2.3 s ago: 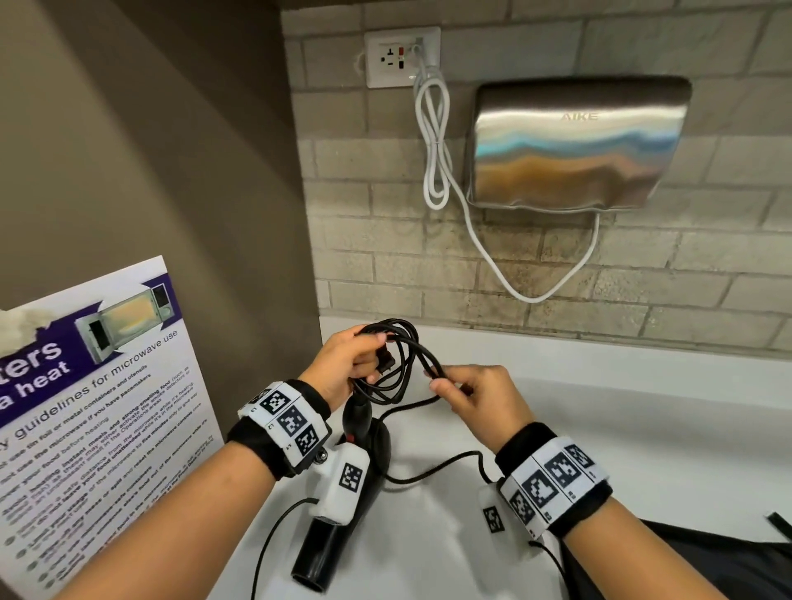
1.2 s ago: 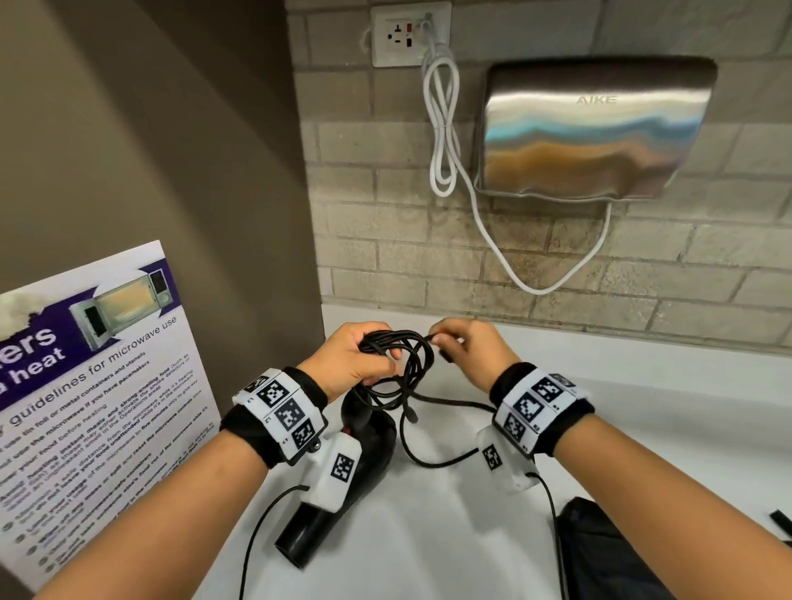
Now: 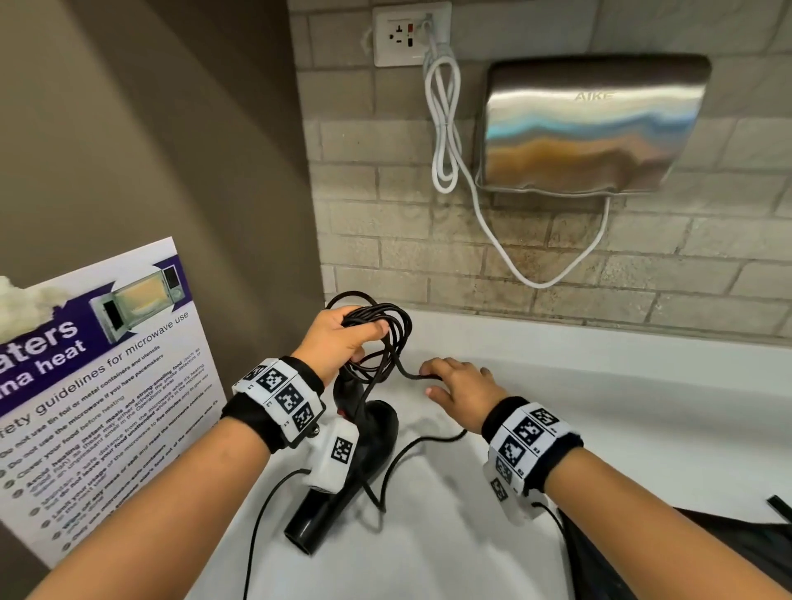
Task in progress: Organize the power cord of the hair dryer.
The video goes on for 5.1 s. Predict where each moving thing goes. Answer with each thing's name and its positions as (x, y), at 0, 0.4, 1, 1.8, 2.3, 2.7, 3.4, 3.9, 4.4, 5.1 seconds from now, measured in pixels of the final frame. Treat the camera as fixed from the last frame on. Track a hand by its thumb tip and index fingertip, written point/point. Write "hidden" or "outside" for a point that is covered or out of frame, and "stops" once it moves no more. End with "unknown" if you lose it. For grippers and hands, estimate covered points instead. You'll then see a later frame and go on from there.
black power cord: (381, 343) (388, 345) (417, 376) (409, 370) (396, 363) (395, 360) (404, 360) (399, 358) (398, 353) (403, 375)
left hand: (384, 325)/(382, 323) (378, 308)/(386, 320) (427, 369)/(432, 371) (413, 349)/(416, 349) (395, 335)/(392, 344) (389, 323)/(393, 335) (381, 308)/(393, 334) (375, 305)/(389, 328) (367, 298)/(383, 327) (390, 331)/(397, 352)
right hand: (427, 387)/(421, 369) (448, 355)/(439, 369) (421, 369)/(392, 327) (493, 372)/(491, 321) (487, 343)/(478, 354) (442, 362)/(424, 322) (496, 338)/(493, 333) (384, 387)/(368, 371) (427, 349)/(418, 359) (507, 327)/(504, 331)

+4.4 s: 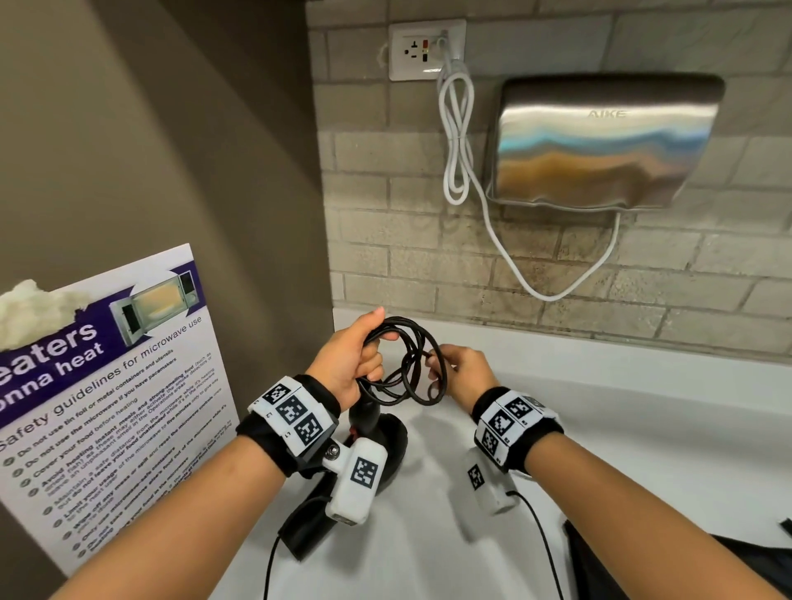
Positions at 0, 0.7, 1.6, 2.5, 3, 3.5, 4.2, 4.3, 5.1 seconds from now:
black hair dryer: (374, 464) (372, 469) (378, 466) (373, 471) (359, 488) (359, 480) stops
black power cord: (406, 362) (411, 385) (405, 374) (406, 362) (404, 344) (404, 350) (410, 352) (408, 353) (398, 340)
left hand: (377, 307)/(393, 336) (399, 340)/(406, 362) (389, 315)/(389, 347) (395, 314)/(415, 327) (376, 299)/(396, 331) (400, 308)/(412, 329) (397, 322)/(412, 311) (391, 318)/(406, 309) (370, 309)/(385, 299)
right hand: (434, 359)/(425, 369) (515, 338)/(512, 342) (435, 342)/(420, 342) (425, 331)/(422, 335) (425, 317)/(407, 329) (419, 341)/(401, 294) (419, 328)/(421, 327) (415, 332)/(422, 312) (402, 365)/(400, 348)

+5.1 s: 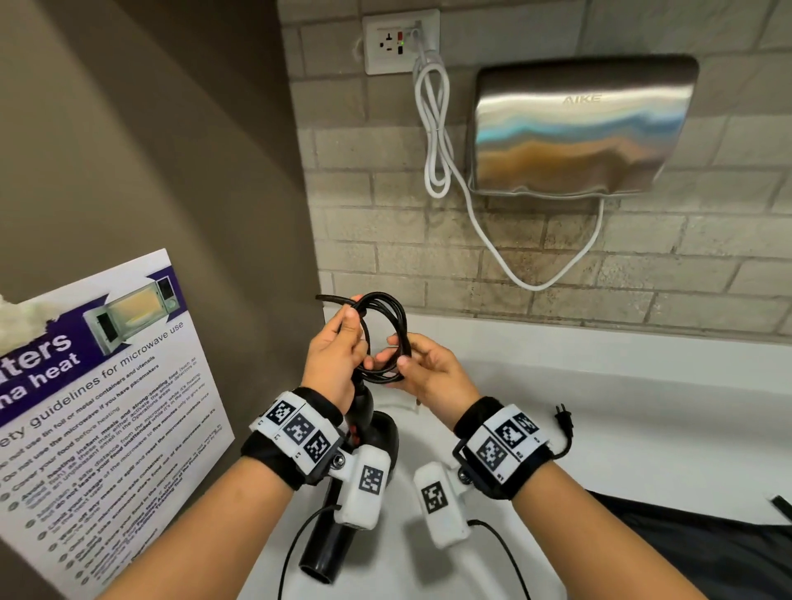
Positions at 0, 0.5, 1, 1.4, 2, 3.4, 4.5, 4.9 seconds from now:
black hair dryer: (351, 476) (352, 477) (351, 484) (352, 486) (369, 471) stops
black power cord: (382, 336) (381, 336) (397, 343) (399, 348) (422, 374) (396, 360) stops
left hand: (353, 306)/(368, 296) (357, 308)/(367, 296) (386, 318)/(395, 304) (384, 318)/(398, 307) (420, 350)/(435, 338) (380, 316)/(396, 308) (393, 320)/(399, 311) (392, 321)/(400, 316)
right hand: (388, 361)/(385, 344) (397, 367)/(387, 345) (422, 339)/(411, 277) (415, 325)/(416, 324) (404, 297)/(389, 304) (407, 332)/(407, 340) (539, 432)/(539, 410) (541, 445)/(536, 429)

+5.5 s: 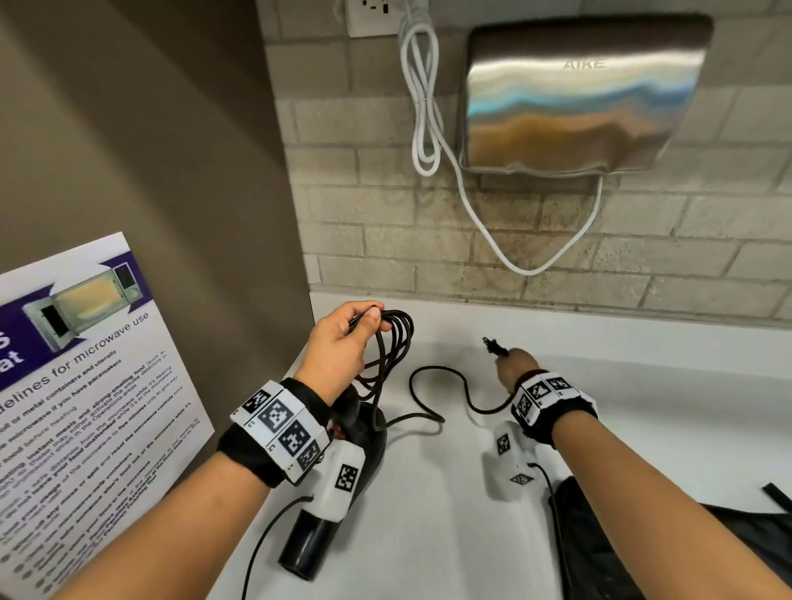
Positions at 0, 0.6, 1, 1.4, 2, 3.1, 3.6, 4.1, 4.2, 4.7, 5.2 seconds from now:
black hair dryer: (353, 464) (350, 472) (348, 471) (347, 473) (345, 481) (345, 475) (348, 475) (351, 473) (348, 474) (343, 481) (338, 479)
black power cord: (389, 349) (386, 349) (380, 342) (383, 346) (402, 370) (390, 374) (402, 367) (403, 368) (398, 368) (403, 373) (379, 363)
left hand: (371, 309)/(382, 306) (370, 307)/(383, 301) (356, 302)/(371, 293) (371, 304)/(383, 297) (402, 336)/(415, 314) (384, 324)/(396, 306) (387, 325)/(401, 312) (390, 325)/(404, 312) (382, 325)/(397, 315) (376, 327)/(396, 332) (355, 315)/(373, 318)
right hand: (501, 360)/(503, 368) (406, 342)/(403, 346) (421, 338)/(419, 345) (385, 357)/(391, 357) (405, 351)/(395, 339) (404, 379)/(383, 374) (500, 352)/(491, 354) (417, 360)/(408, 356) (429, 336)/(420, 334) (489, 327)/(478, 304) (383, 366)/(356, 341)

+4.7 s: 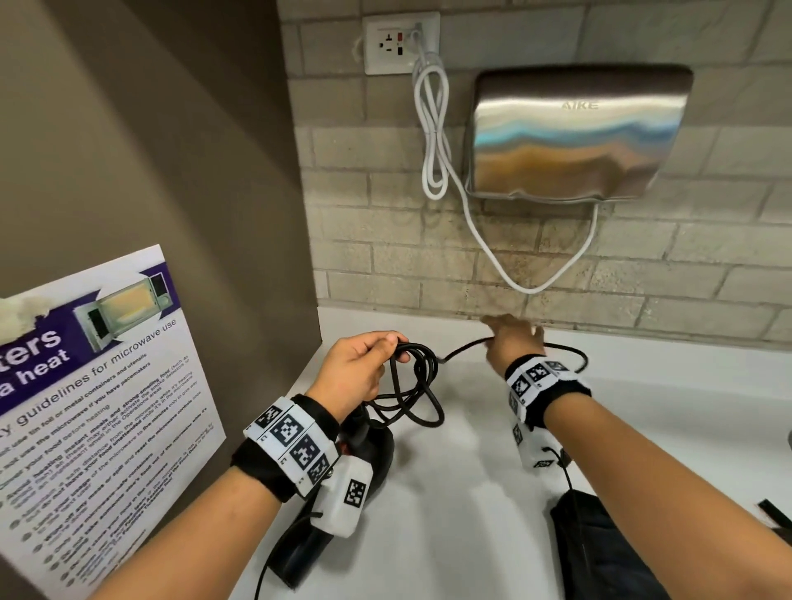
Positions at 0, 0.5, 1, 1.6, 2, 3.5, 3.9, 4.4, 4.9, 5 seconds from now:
black hair dryer: (356, 482) (351, 481) (347, 480) (350, 489) (350, 487) (346, 499) (346, 500) (347, 500) (343, 490) (342, 494)
black power cord: (411, 384) (390, 372) (394, 369) (401, 385) (394, 377) (392, 362) (401, 352) (416, 372) (399, 371) (391, 363)
left hand: (389, 337)/(408, 342) (369, 326)/(386, 329) (365, 322)/(385, 333) (378, 336)/(396, 349) (377, 338)/(387, 330) (388, 328)/(398, 314) (393, 313)/(387, 304) (408, 335)/(420, 329) (389, 330)/(411, 335) (380, 320)/(400, 328)
right hand: (493, 342)/(482, 320) (393, 376)/(368, 351) (430, 343)/(415, 343) (492, 312)/(479, 315) (432, 376)/(400, 328) (406, 298)/(407, 304) (461, 357)/(465, 341) (431, 325)/(429, 347) (410, 341)/(408, 369) (419, 344)/(410, 366)

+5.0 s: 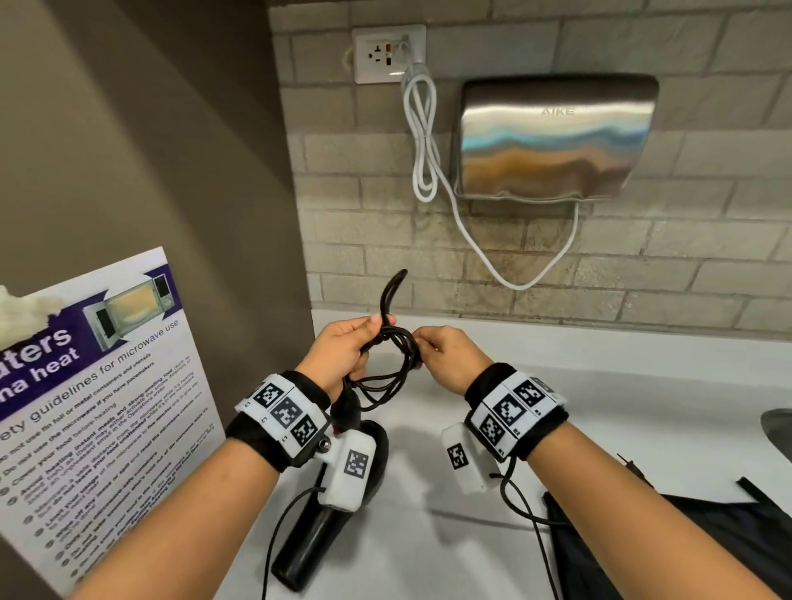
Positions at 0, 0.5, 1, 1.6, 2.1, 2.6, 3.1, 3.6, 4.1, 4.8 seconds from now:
black power cord: (389, 356) (366, 346) (382, 350) (356, 337) (365, 346) (376, 349) (378, 348) (385, 343) (394, 350) (405, 366)
left hand: (378, 316)/(397, 322) (344, 303)/(367, 311) (367, 311)/(389, 315) (336, 299)/(349, 322) (342, 307)/(363, 316) (360, 310)/(377, 320) (368, 318)/(384, 315) (369, 312)/(383, 309) (396, 315)/(409, 316) (405, 334)/(427, 335)
right hand: (415, 338)/(407, 359) (442, 327)/(436, 337) (428, 312)/(421, 316) (427, 356)/(424, 355) (430, 425)/(427, 434) (495, 446)/(495, 421) (510, 409)/(509, 397) (473, 322)/(449, 319) (401, 355)/(390, 349) (406, 348)/(410, 324)

